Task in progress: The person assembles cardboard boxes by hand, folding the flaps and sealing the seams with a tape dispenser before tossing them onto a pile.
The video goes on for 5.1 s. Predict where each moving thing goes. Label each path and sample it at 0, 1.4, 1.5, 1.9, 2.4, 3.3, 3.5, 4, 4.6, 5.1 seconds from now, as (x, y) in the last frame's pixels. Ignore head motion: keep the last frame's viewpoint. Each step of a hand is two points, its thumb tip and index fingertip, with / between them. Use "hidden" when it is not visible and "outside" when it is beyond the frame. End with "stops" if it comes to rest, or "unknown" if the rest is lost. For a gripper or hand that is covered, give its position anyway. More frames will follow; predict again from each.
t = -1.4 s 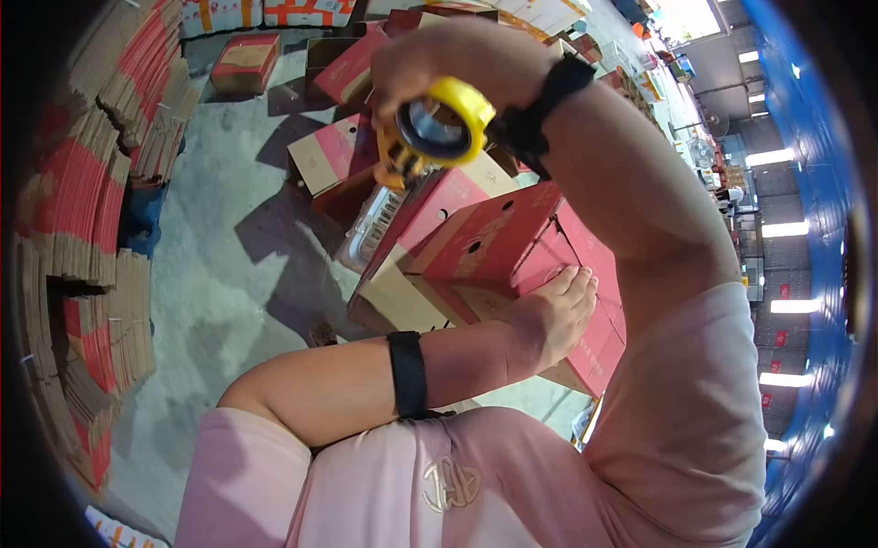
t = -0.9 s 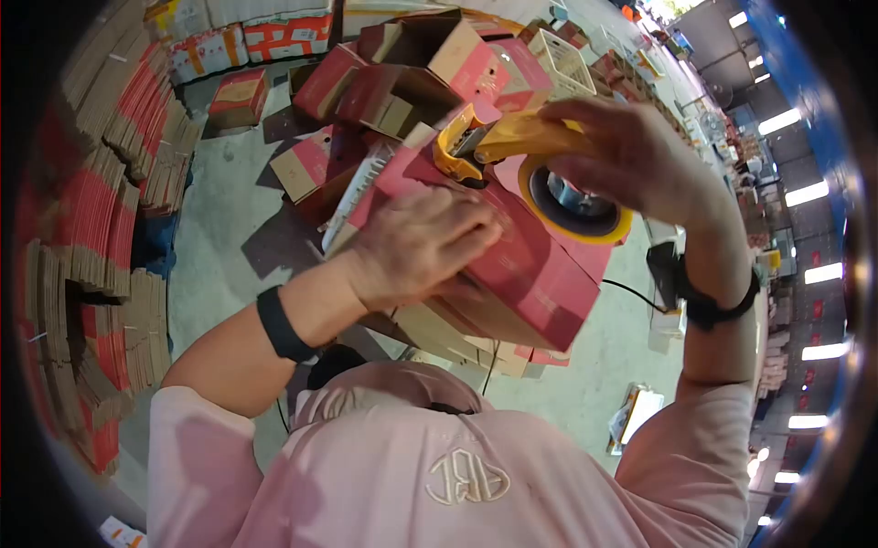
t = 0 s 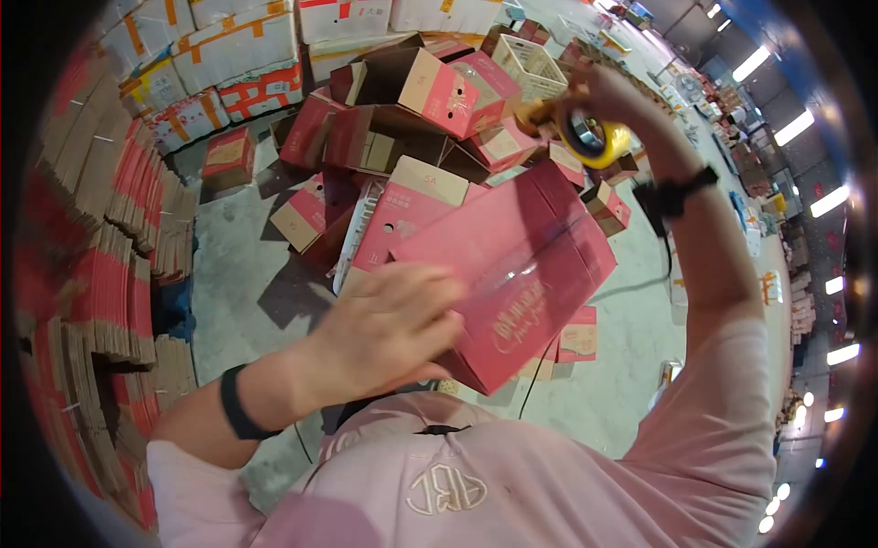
yellow tape dispenser: (583, 130) (575, 293) (557, 300) (575, 317) (606, 292) (605, 130) (632, 171) (685, 199) (575, 193) (599, 240)
red and brown cardboard box: (508, 274) (515, 140) (585, 266) stops
red and brown cardboard box: (409, 216) (409, 216) (498, 249) (503, 215) (625, 214) (568, 125) (568, 167) (578, 212) (524, 196) (494, 254)
left hand: (437, 371)/(459, 315) (441, 194)/(425, 155) (407, 248)/(389, 212) (412, 207)/(416, 192) (438, 93)/(398, 67) (504, 139)/(530, 92) (524, 235)/(538, 218) (545, 311)/(587, 281) (448, 159)/(444, 135) (460, 175)/(455, 149)
right hand: (557, 111)/(565, 98) (586, 307)/(579, 302) (562, 314)/(562, 307) (581, 326)/(578, 318) (630, 361)/(629, 286) (603, 132)/(609, 131) (648, 163)/(638, 162) (705, 206)/(695, 200) (608, 192)/(580, 170) (627, 284)/(650, 224)

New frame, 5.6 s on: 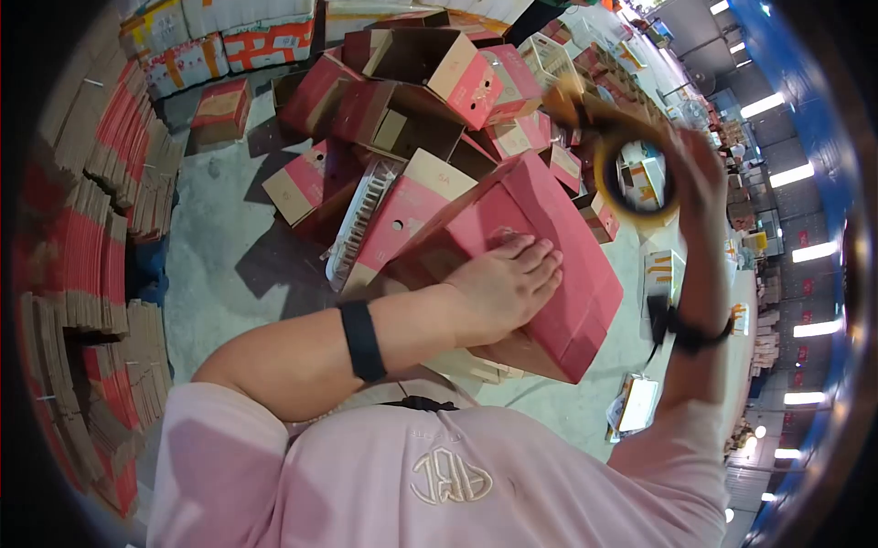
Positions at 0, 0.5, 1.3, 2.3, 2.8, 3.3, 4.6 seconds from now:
yellow tape dispenser: (624, 158) (510, 146) hidden (677, 245) (584, 320) (552, 329) (652, 231)
red and brown cardboard box: (514, 267) (515, 280) (526, 261) (544, 284) (578, 198) stops
red and brown cardboard box: (412, 219) (412, 219) (412, 219) (412, 219) (412, 219) (504, 258) (637, 278)
left hand: (519, 332)/(554, 270) (518, 335)/(552, 277) (526, 297)/(540, 243) (561, 347)/(583, 325) (565, 209)/(596, 178) (419, 233)/(412, 206) (556, 283)/(584, 255)
right hand: (649, 140)/(642, 126) (461, 128)/(483, 118) (566, 339)/(575, 312) (671, 255)/(668, 244) (601, 317)/(592, 309) (555, 344)/(552, 334) (654, 251)/(654, 239)

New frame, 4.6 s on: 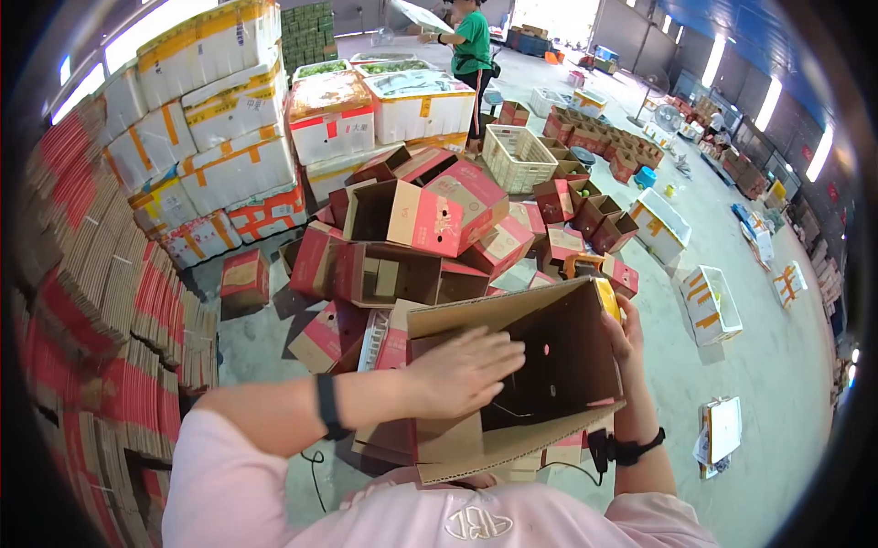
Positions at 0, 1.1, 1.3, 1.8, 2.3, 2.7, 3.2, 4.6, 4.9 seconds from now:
yellow tape dispenser: (604, 295) (547, 322) (545, 320) (546, 371) (438, 217) (430, 274) (577, 373) (632, 443) (599, 371)
red and brown cardboard box: (514, 377) (495, 381) (483, 378) (485, 392) (461, 374) (468, 385) (501, 392) (500, 370) (486, 368)
left hand: (484, 392)/(506, 359) (425, 369)/(432, 342) (435, 312)/(420, 295) (459, 350)/(452, 315) (483, 438)/(492, 375) (481, 436)/(494, 377) (511, 431)/(512, 376) (461, 324)/(459, 319) (437, 330)/(435, 323)
right hand: (607, 314)/(614, 298) (573, 332)/(561, 300) (575, 325)/(563, 295) (561, 417)/(584, 361) (408, 193)/(426, 182) (387, 279)/(403, 267) (589, 397)/(605, 350) (642, 461)/(638, 424) (560, 441)/(565, 417)

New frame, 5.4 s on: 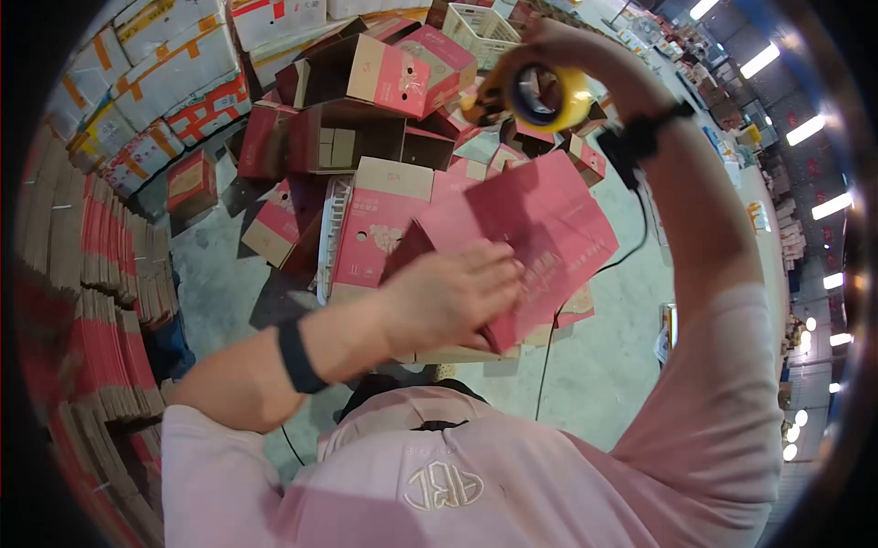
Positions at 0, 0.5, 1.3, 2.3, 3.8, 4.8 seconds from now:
yellow tape dispenser: (535, 95) (625, 184) (532, 287) (592, 291) (589, 65) (576, 252)
red and brown cardboard box: (508, 253) (518, 271) (644, 149) stops
red and brown cardboard box: (387, 226) (387, 226) (448, 251) (507, 270) (490, 250) (470, 266)
left hand: (475, 330)/(517, 287) (508, 344)/(546, 306) (373, 266)/(343, 236) (407, 125)/(379, 85) (512, 327)/(535, 284) (449, 205)/(435, 162)
right hand: (509, 63)/(521, 63) (606, 170)/(593, 156) (541, 301)/(538, 291) (614, 335)/(604, 274) (625, 85)/(601, 54) (588, 303)/(612, 229)

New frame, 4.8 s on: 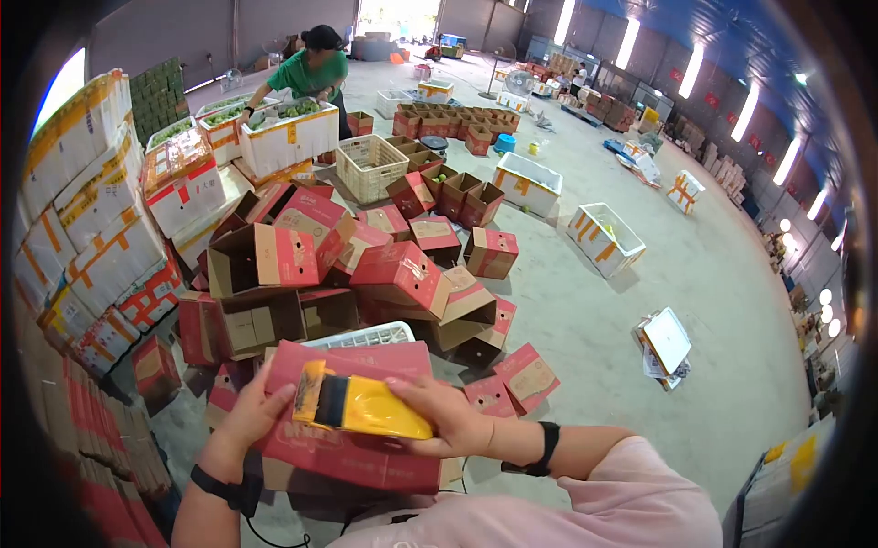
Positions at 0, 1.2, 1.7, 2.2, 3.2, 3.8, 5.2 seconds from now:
yellow tape dispenser: (364, 404) (279, 384) (318, 311) (349, 261) (445, 409) (459, 412) (443, 309)
red and brown cardboard box: (350, 418) (413, 389) (362, 390) (397, 388) (352, 319) (347, 261) (347, 261)
red and brown cardboard box: (357, 486) (357, 486) (357, 486) (357, 486) (357, 486) (346, 415) (379, 401)
left hand: (287, 386)/(275, 353) (358, 469)/(342, 430) (351, 468)/(332, 436) (361, 494)/(352, 461) (319, 390)/(303, 349) (273, 425)/(272, 404) (367, 429)/(381, 407)
right hand: (405, 437)/(387, 375) (263, 384)/(262, 355) (454, 450)/(440, 424) (312, 259)/(324, 235) (446, 400)/(449, 382) (471, 420)/(466, 414) (459, 320)/(466, 307)

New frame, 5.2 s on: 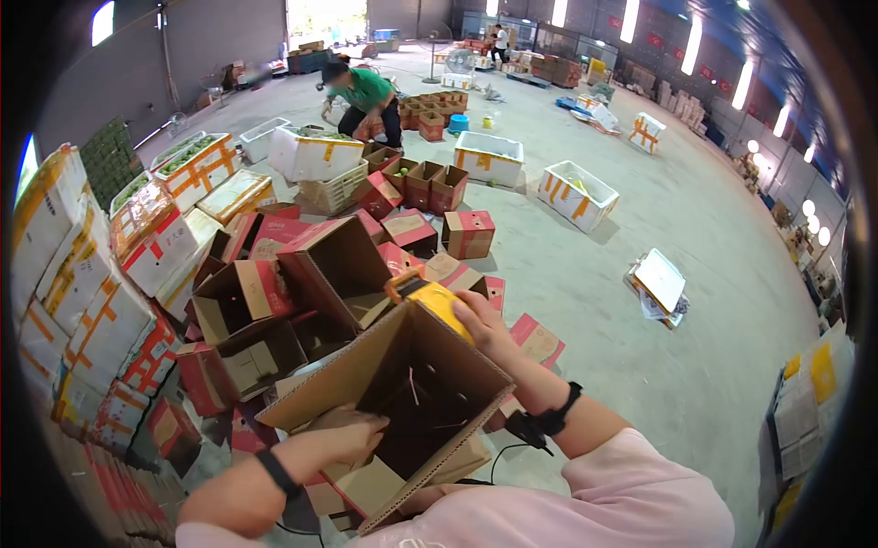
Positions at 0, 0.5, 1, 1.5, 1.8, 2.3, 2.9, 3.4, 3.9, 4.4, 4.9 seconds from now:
yellow tape dispenser: (432, 304) (442, 230) (383, 359) (394, 357) (405, 325) (424, 356) (248, 342) (240, 397) (522, 384) (365, 383) (256, 367)
red and brown cardboard box: (391, 411) (384, 430) (376, 428) (395, 429) (387, 426) (379, 411) (257, 482) (240, 493) (369, 413) (346, 409) (294, 457)
left hand: (388, 439)/(396, 413) (417, 469)/(427, 433) (320, 469)/(303, 437) (407, 466)/(363, 423) (368, 423)/(338, 391) (315, 391)/(296, 369) (395, 459)/(358, 414) (395, 458)/(361, 413) (397, 451)/(368, 419) (332, 482)/(296, 446) (421, 467)/(406, 437)
right hand: (450, 312)/(454, 296) (458, 239)/(456, 214) (401, 349)/(386, 325) (413, 354)/(403, 325) (427, 326)/(413, 285) (460, 387)/(450, 331) (225, 328)/(230, 313) (222, 416)/(231, 392) (532, 386)/(505, 362) (417, 339)/(410, 324) (236, 376)/(233, 359)

